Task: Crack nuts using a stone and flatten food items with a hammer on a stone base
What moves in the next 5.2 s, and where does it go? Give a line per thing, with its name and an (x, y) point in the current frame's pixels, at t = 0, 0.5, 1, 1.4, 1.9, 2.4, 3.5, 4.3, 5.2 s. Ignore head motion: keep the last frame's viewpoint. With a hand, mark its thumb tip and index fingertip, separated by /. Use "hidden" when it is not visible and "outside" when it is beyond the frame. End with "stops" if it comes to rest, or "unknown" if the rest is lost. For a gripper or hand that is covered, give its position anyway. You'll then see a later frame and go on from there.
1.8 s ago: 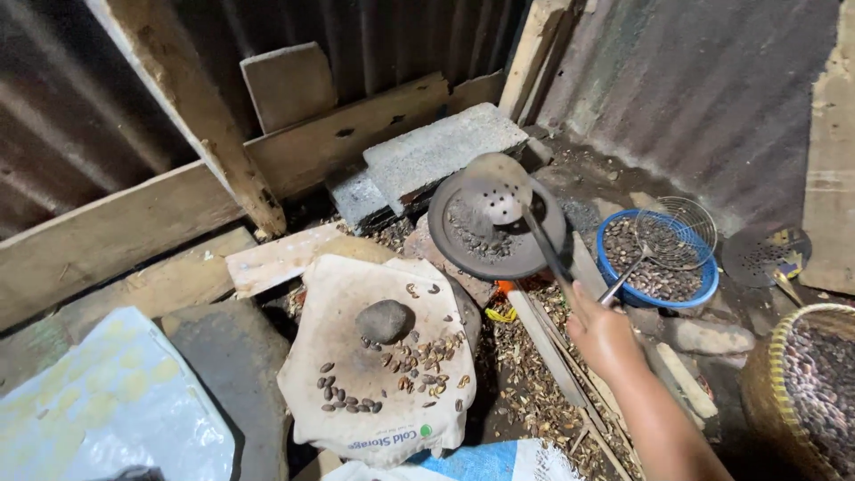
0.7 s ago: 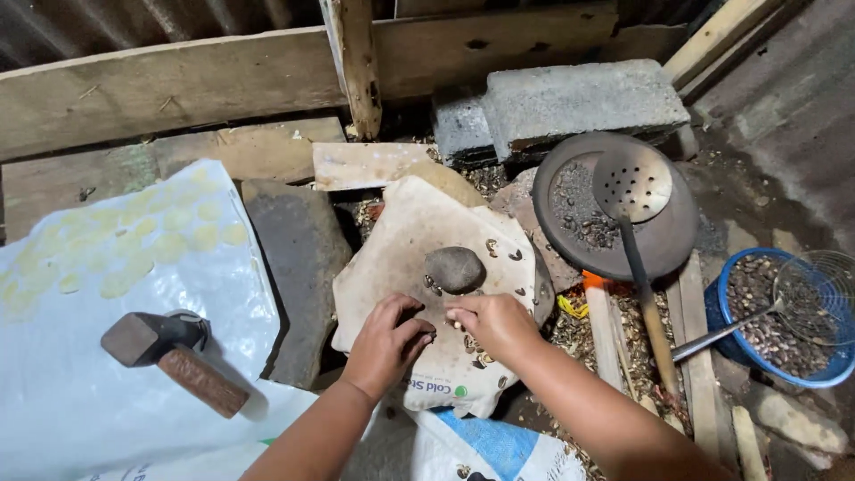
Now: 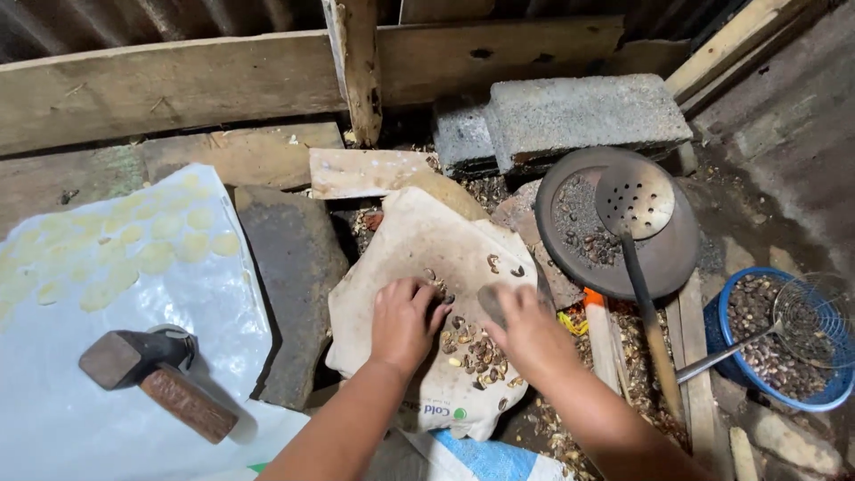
round grey stone: (497, 303) (461, 296) (460, 294) (457, 287) (444, 292) (446, 282) (446, 300) stops
left hand: (446, 312)/(433, 300) (423, 321)/(418, 306) (438, 308)/(429, 300) (415, 312)/(420, 291) (426, 312)/(413, 290) (411, 309)/(411, 299) (418, 305)/(413, 298) (406, 304)/(402, 297) (414, 301)/(406, 296)
right hand: (487, 320)/(494, 287) (453, 302)/(457, 271) (454, 314)/(460, 279) (450, 299)/(455, 270) (447, 307)/(447, 270) (441, 297)/(445, 270) (446, 312)/(448, 282) (437, 310)/(446, 282) (439, 308)/(439, 277)

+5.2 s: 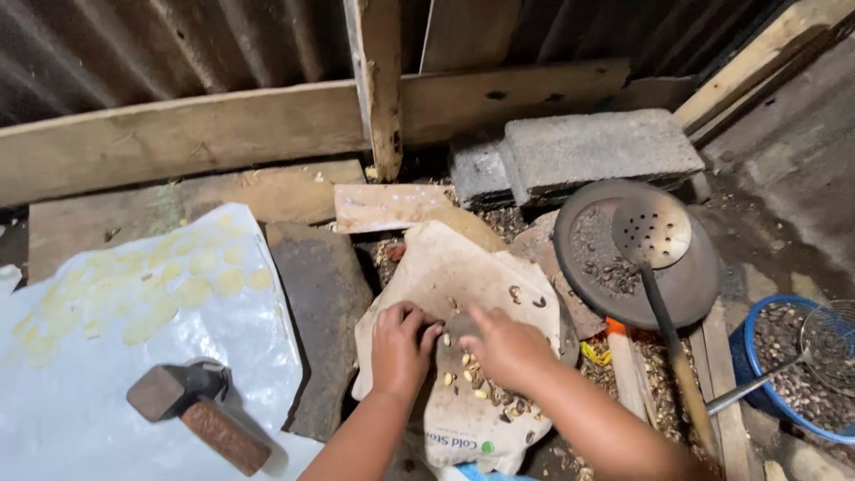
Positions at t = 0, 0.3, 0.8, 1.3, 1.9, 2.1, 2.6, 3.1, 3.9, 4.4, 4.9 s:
round grey stone: (464, 327) (439, 324) (455, 323) (455, 319) (448, 315) (445, 314) (472, 326) (429, 304) (458, 311) (441, 298) (457, 314)
left hand: (437, 328)/(430, 323) (422, 345)/(415, 323) (422, 334)/(424, 319) (412, 340)/(417, 316) (410, 342)/(410, 318) (410, 350)/(408, 320) (409, 329)/(413, 305) (408, 337)/(401, 315) (426, 317)/(419, 313) (420, 370)/(427, 360) (421, 320)/(416, 319)
right hand: (464, 336)/(462, 305) (437, 335)/(434, 303) (451, 342)/(451, 311) (456, 327)/(466, 295) (445, 322)/(451, 292) (441, 335)/(444, 300) (464, 334)/(474, 303) (434, 321)/(429, 286) (450, 324)/(453, 294) (435, 303)/(440, 271) (454, 326)/(454, 294)

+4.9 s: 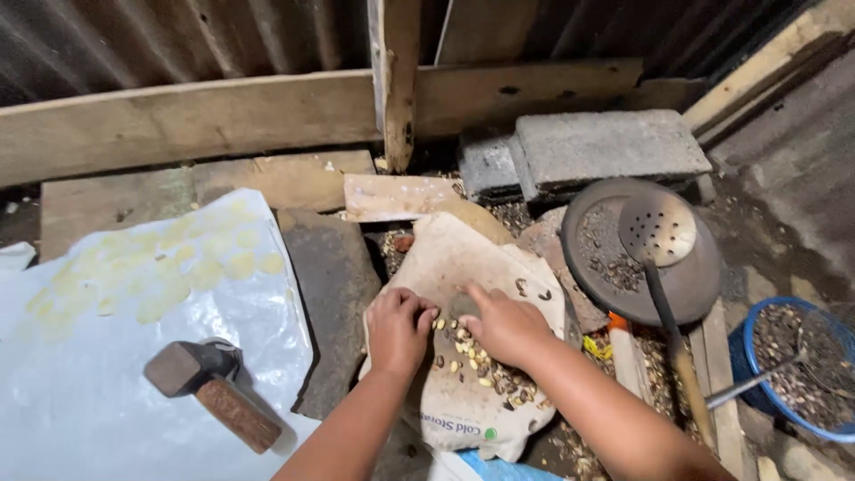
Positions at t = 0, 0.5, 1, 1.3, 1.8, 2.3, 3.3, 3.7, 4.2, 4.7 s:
round grey stone: (465, 309) (462, 303) (467, 302) (443, 302) (454, 299) (482, 277) stops
left hand: (430, 314)/(425, 313) (445, 372)/(435, 360) (437, 316)/(429, 287) (415, 331)/(409, 304) (420, 333)/(424, 311) (441, 350)/(438, 343) (458, 415)/(457, 415) (450, 373)/(452, 361) (440, 372)/(433, 363) (434, 378)/(443, 379)
right hand: (463, 319)/(463, 288) (456, 312)/(461, 284) (463, 319)/(465, 290) (444, 311)/(442, 282) (454, 306)/(449, 284) (489, 361)/(484, 350) (495, 365)/(489, 369) (504, 369)/(497, 362) (497, 353)/(493, 353) (482, 342)/(474, 320)

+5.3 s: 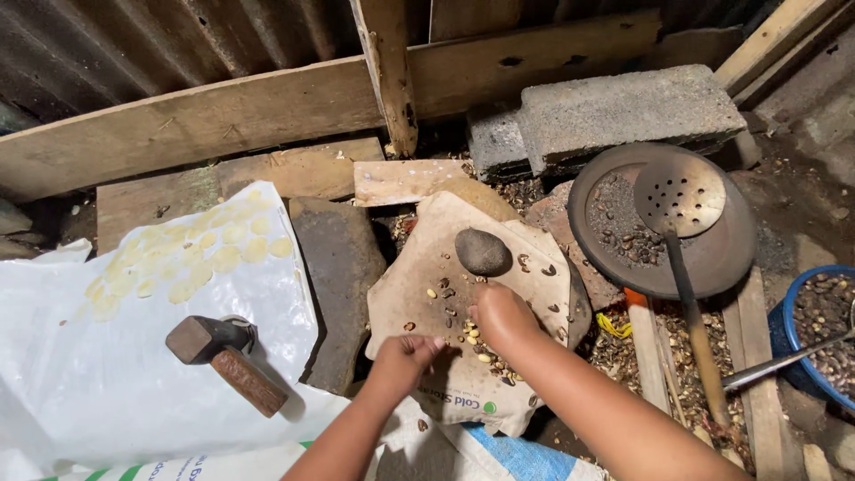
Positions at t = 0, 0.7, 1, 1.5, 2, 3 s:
handful of pale nut kernels: (473, 338) (473, 338) (473, 338) (434, 352) (422, 357) hidden
left hand: (438, 344)/(440, 356) (426, 300)/(427, 301) (435, 330)/(452, 332) (420, 326)/(442, 321) (414, 334)/(436, 330) (290, 246)/(303, 248)
right hand: (477, 311)/(473, 300) (487, 361)/(492, 356) (489, 343)/(488, 342) (475, 335)/(468, 321) (485, 333)/(485, 332) (361, 311)/(355, 300)

